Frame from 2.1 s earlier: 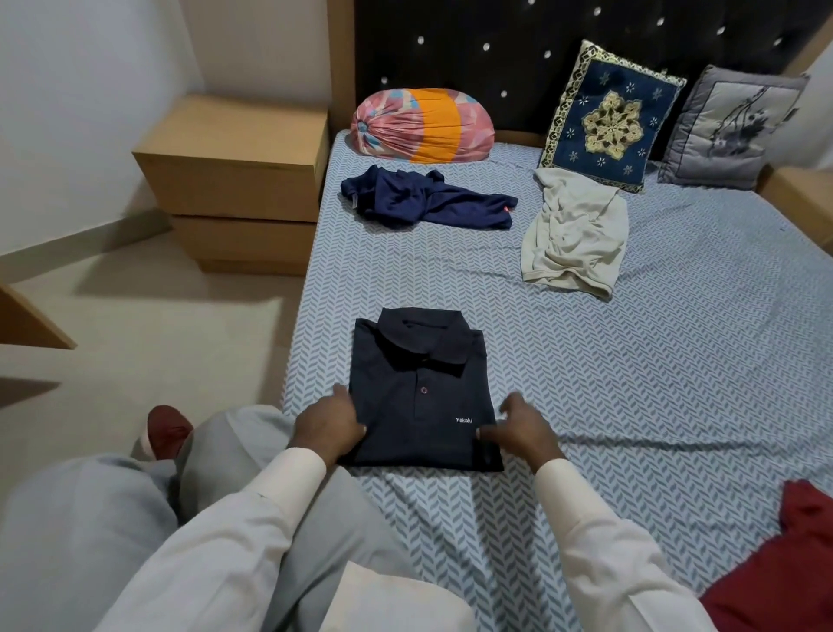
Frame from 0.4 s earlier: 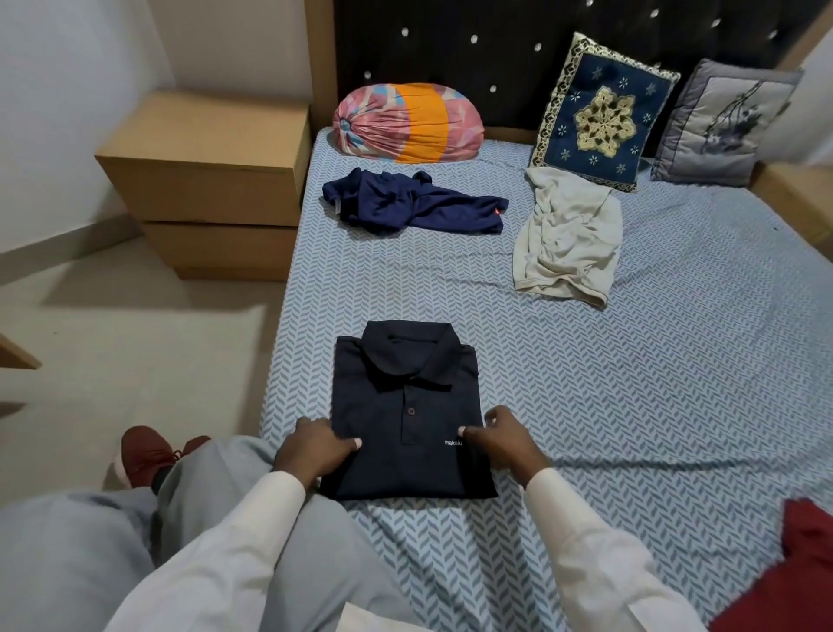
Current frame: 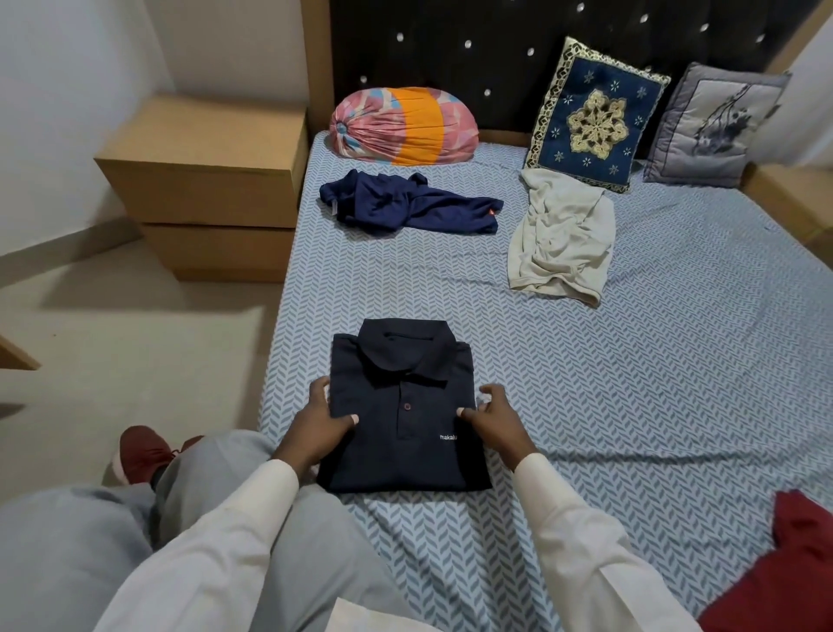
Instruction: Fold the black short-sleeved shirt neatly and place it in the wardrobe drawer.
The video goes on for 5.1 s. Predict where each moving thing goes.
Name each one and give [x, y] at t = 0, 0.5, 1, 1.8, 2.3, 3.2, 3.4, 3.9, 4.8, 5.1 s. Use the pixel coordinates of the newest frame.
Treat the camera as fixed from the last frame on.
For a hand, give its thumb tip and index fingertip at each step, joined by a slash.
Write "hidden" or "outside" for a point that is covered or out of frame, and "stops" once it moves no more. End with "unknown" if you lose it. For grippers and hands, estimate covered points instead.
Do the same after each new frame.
black polo shirt: [404, 410] [405, 410] [401, 409] [104, 245] outside hidden hidden hidden hidden hidden
left hand: [357, 419]/[334, 383] [368, 404]/[361, 368] [366, 410]/[357, 353] [70, 277]/[85, 191] outside unknown
right hand: [461, 410]/[478, 393] [446, 395]/[444, 382] [435, 404]/[443, 357] [224, 274]/[224, 203] outside unknown

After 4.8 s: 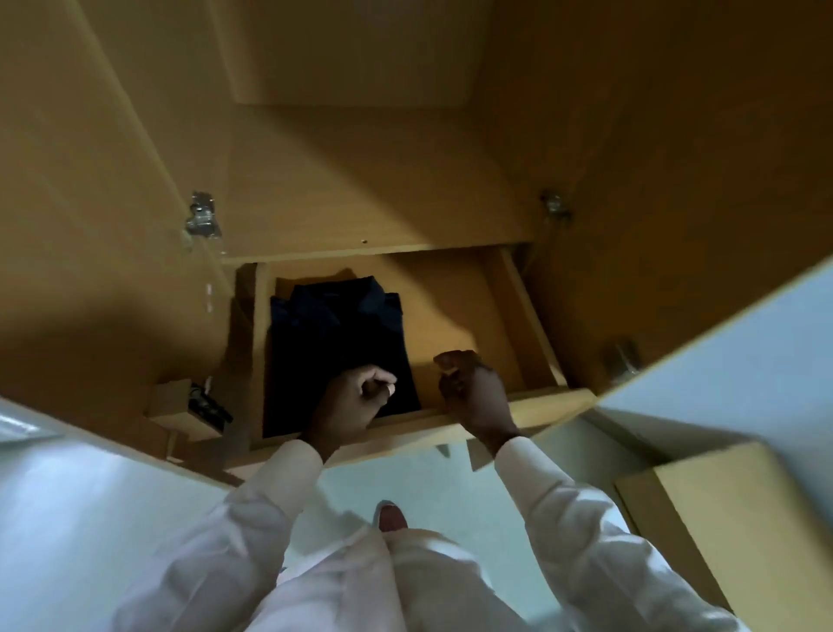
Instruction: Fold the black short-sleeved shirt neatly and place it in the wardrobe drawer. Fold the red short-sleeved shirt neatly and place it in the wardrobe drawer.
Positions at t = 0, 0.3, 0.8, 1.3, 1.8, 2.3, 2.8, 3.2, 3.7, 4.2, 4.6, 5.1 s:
left hand: [390, 389]/[397, 385] [416, 487]/[421, 490] outside outside outside outside outside outside outside outside outside outside
right hand: [449, 383]/[436, 363] [483, 501]/[478, 482] outside outside outside outside outside outside outside outside outside unknown

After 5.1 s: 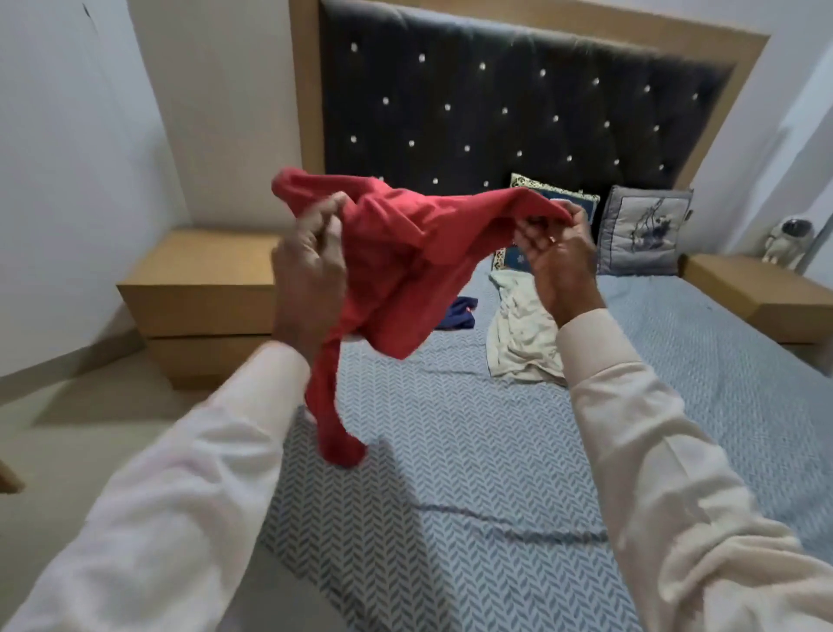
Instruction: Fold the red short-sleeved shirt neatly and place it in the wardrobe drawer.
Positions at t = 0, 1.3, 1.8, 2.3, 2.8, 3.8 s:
red short-sleeved shirt: [397, 261] [442, 442] [443, 457] [435, 453] [439, 461] [442, 445]
left hand: [333, 225]/[346, 205] [360, 479]/[376, 433] [314, 491]/[324, 468] [296, 478]/[309, 467] [290, 490]/[289, 478] [295, 466]/[290, 485]
right hand: [550, 233]/[549, 211] [597, 565]/[591, 565] [507, 580]/[519, 548] [556, 524]/[555, 526] [514, 599]/[536, 572] [527, 511]/[543, 504]

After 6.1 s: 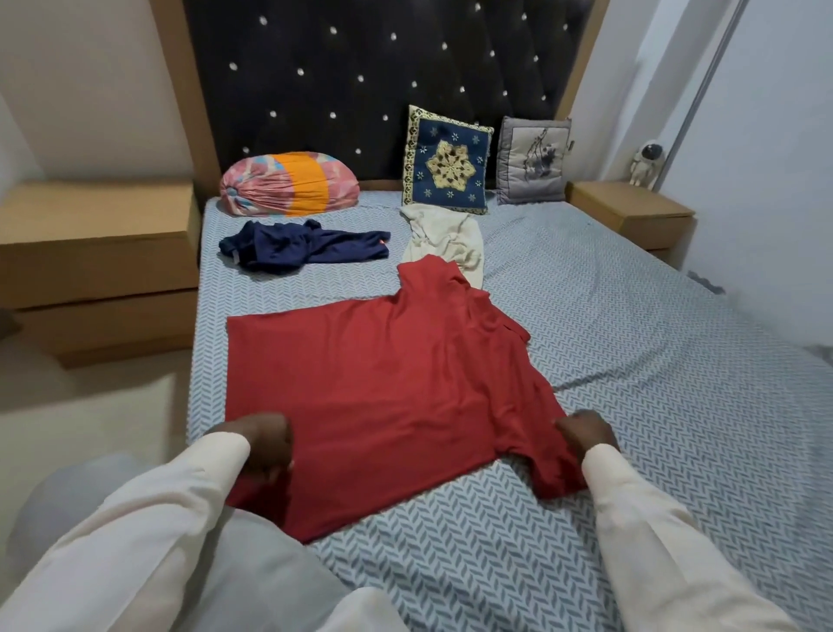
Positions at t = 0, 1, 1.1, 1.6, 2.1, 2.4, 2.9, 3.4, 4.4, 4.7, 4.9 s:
red short-sleeved shirt: [384, 391] [387, 401] [385, 400] [401, 406] [403, 417] [409, 411] [379, 397] [376, 394] [392, 386] stops
left hand: [278, 475]/[273, 476] [383, 443]/[372, 394] [388, 426]/[375, 383] [405, 404]/[390, 347] [407, 400]/[386, 344] [400, 387]/[386, 343] [260, 317]/[265, 310] [246, 323]/[239, 322] [319, 380]/[315, 372] [372, 470]/[362, 452] [353, 516]/[348, 481]
right hand: [542, 426]/[560, 440] [559, 392]/[561, 396] [557, 389]/[558, 394] [535, 339]/[541, 342] [537, 326]/[551, 344] [520, 319]/[541, 311] [412, 296]/[404, 284] [409, 301]/[408, 301] [419, 338]/[416, 322] [461, 421]/[464, 417] [489, 449]/[487, 439]

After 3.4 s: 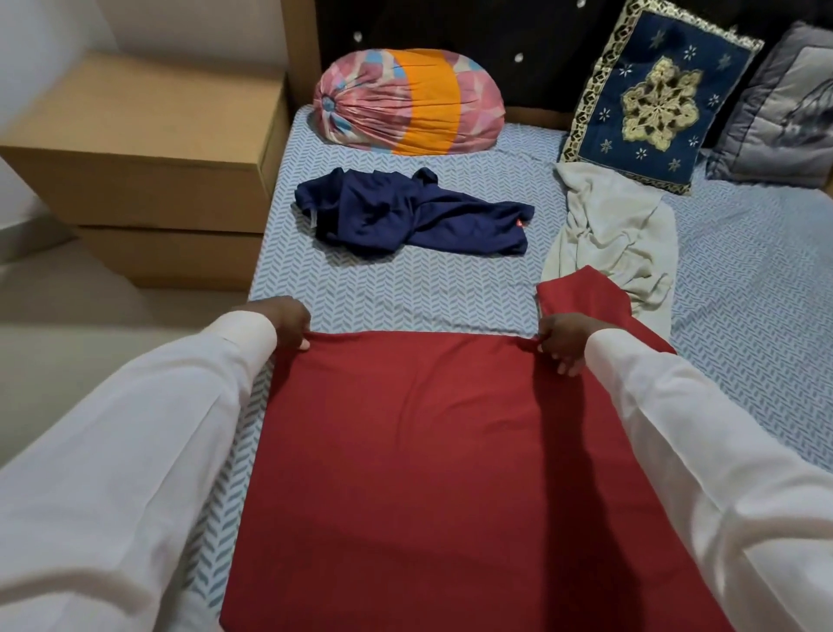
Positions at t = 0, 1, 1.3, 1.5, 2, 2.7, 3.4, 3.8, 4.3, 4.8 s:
red short-sleeved shirt: [462, 482] [490, 497] [490, 497] [490, 497] [503, 520] [505, 526] [508, 532] [508, 533] [513, 530] [507, 453]
left hand: [306, 344]/[299, 335] [387, 493]/[384, 472] outside outside outside outside outside outside outside [252, 522]/[259, 521]
right hand: [545, 350]/[543, 349] [555, 448]/[556, 415] outside outside outside outside outside outside outside [624, 508]/[609, 506]

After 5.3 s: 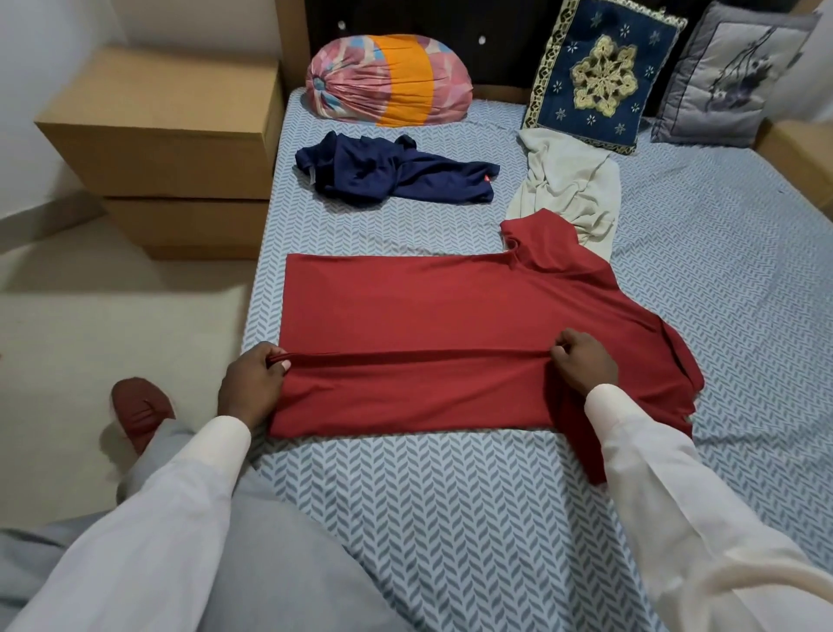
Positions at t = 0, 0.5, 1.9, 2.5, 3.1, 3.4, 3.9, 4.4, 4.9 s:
left hand: [286, 364]/[286, 361] [408, 406]/[406, 370] [462, 453]/[467, 383] [374, 374]/[366, 335] [308, 352]/[290, 351] [311, 401]/[279, 403] [285, 425]/[258, 433] [291, 412]/[253, 392] [405, 424]/[395, 365]
right hand: [556, 349]/[556, 350] [544, 416]/[571, 391] [688, 409]/[687, 417] [529, 370]/[519, 353] [502, 369]/[502, 341] [504, 374]/[506, 347] [553, 412]/[564, 400] [555, 412]/[558, 404] [540, 384]/[534, 377]

